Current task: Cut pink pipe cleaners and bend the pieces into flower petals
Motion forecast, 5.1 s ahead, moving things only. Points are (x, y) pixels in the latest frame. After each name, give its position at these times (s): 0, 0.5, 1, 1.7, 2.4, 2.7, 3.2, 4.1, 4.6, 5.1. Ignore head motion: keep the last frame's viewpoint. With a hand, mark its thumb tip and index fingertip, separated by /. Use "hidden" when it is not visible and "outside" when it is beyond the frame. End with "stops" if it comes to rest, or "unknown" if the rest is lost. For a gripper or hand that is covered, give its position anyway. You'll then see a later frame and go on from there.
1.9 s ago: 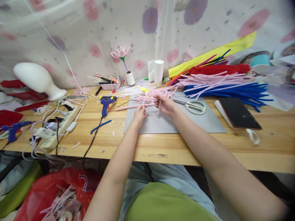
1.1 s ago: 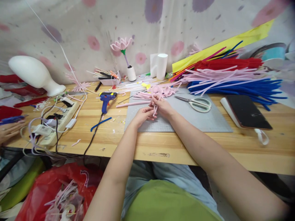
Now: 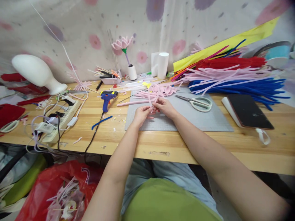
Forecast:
long pink pipe cleaner: (151, 100) (150, 101) (153, 101) (160, 109) (159, 108) (160, 108) (155, 109) (132, 99) (132, 98) (136, 102)
left hand: (155, 108)/(155, 108) (156, 112)/(156, 110) (157, 113)/(151, 107) (158, 120)/(152, 112) (158, 121)/(153, 113) (158, 120)/(153, 113) (151, 121)/(148, 114) (139, 101)/(140, 104) (139, 105)/(138, 105) (136, 105)/(131, 98)
right hand: (151, 103)/(155, 105) (150, 105)/(155, 106) (153, 110)/(148, 107) (164, 96)/(164, 98) (163, 94)/(164, 97) (163, 92)/(165, 96) (160, 96)/(161, 99) (152, 105)/(152, 105) (153, 96)/(151, 95) (162, 89)/(161, 89)

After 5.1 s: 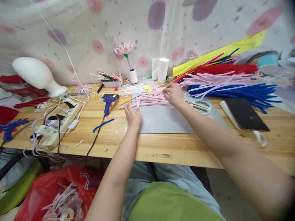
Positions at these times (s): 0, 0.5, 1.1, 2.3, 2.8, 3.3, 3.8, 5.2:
short pink pipe cleaner piece: (161, 91) (159, 104) (158, 108) (160, 110) (160, 110) (161, 112) (161, 111) (165, 110)
left hand: (138, 108)/(132, 101) (152, 110)/(154, 109) (158, 109)/(159, 110) (163, 115)/(162, 117) (164, 114)/(163, 116) (165, 117)/(162, 118) (166, 117)/(162, 118) (142, 106)/(138, 106)
right hand: (162, 92)/(161, 92) (167, 102)/(165, 102) (156, 108)/(160, 108) (162, 106)/(158, 108) (160, 105)/(158, 108) (161, 105)/(160, 108) (161, 105)/(162, 107) (172, 99)/(173, 100)

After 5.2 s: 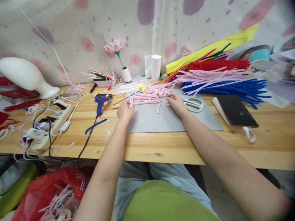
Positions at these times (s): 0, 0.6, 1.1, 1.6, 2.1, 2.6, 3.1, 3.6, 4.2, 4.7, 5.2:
long pink pipe cleaner: (131, 101) (144, 106) (143, 107) (133, 104) (107, 107) (112, 112) stops
long pink pipe cleaner: hidden hidden hidden hidden (139, 104) (142, 94) (142, 83) (139, 92) (139, 95) (138, 95) (141, 100)
left hand: (135, 106)/(132, 106) (143, 103)/(144, 104) (145, 105)/(145, 107) (137, 103)/(137, 105) (116, 107)/(108, 102) (126, 105)/(127, 101) (138, 104)/(142, 106) (145, 107)/(147, 109) (148, 112)/(148, 112) (149, 115)/(149, 114) (149, 116)/(151, 113)
right hand: (165, 98)/(166, 98) (151, 106)/(152, 105) (152, 107)/(152, 109) (150, 111)/(150, 111) (156, 101)/(154, 102) (162, 90)/(159, 91) (150, 96)/(154, 95) (144, 108)/(148, 107) (145, 109)/(147, 108) (144, 111)/(146, 110) (141, 111)/(144, 111)

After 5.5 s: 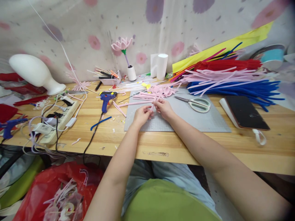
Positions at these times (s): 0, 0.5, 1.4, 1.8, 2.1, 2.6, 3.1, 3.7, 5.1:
long pink pipe cleaner: (153, 103) (161, 107) (160, 106) (162, 105) (163, 105) (161, 105) (152, 99) (126, 98) (126, 102)
long pink pipe cleaner: hidden hidden hidden hidden (137, 103) (137, 103) (137, 103) (144, 102) (150, 86)
left hand: (153, 111)/(153, 107) (156, 119)/(155, 115) (154, 116)/(154, 114) (156, 117)/(155, 116) (156, 118)/(155, 116) (155, 117)/(154, 115) (148, 109)/(147, 107) (129, 107)/(126, 101) (131, 102)/(133, 101)
right hand: (152, 102)/(156, 104) (166, 92)/(171, 95) (163, 94)/(164, 97) (167, 89)/(169, 94) (166, 90)/(168, 94) (166, 89)/(168, 92) (165, 90)/(165, 93) (164, 101)/(160, 102) (172, 90)/(171, 90)

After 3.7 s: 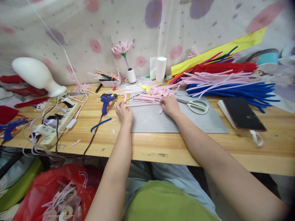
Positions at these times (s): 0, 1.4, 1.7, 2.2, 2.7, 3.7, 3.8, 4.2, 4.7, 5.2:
long pink pipe cleaner: (144, 104) (150, 88) (150, 83) (149, 95) (149, 98) (154, 102) (156, 102) (158, 108) (161, 108) (161, 108)
left hand: (129, 108)/(126, 102) (131, 104)/(133, 103) (135, 103)/(137, 104) (149, 107)/(151, 108) (153, 112)/(153, 110) (157, 116)/(155, 115) (158, 118)/(156, 116) (157, 118)/(155, 116) (158, 120)/(156, 118) (160, 121)/(157, 119)
right hand: (163, 103)/(160, 103) (171, 92)/(170, 92) (159, 97)/(162, 100) (149, 109)/(151, 110) (150, 110)/(152, 112) (149, 112)/(148, 111) (150, 113)/(149, 111) (159, 100)/(160, 101) (165, 92)/(165, 97) (165, 90)/(166, 98)

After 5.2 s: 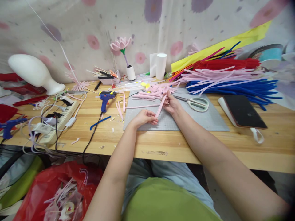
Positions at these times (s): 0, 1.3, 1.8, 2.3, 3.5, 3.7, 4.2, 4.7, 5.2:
long pink pipe cleaner: (161, 106) (125, 94) (128, 97) stops
long pink pipe cleaner: (146, 106) (146, 106) (149, 102) (146, 91) (150, 94) (147, 96) (148, 98) (149, 98) (157, 100)
left hand: (160, 119)/(156, 117) (131, 103)/(131, 103) (136, 105)/(136, 102) (133, 102)/(134, 104) (152, 112)/(154, 111) (153, 112)/(154, 112) (151, 108)/(152, 109) (153, 112)/(153, 112) (158, 115)/(157, 116)
right hand: (165, 87)/(166, 95) (157, 102)/(157, 101) (161, 99)/(160, 100) (161, 93)/(160, 95) (156, 94)/(157, 99) (153, 100)/(154, 101) (150, 106)/(152, 108) (149, 108)/(152, 110) (156, 108)/(152, 108)

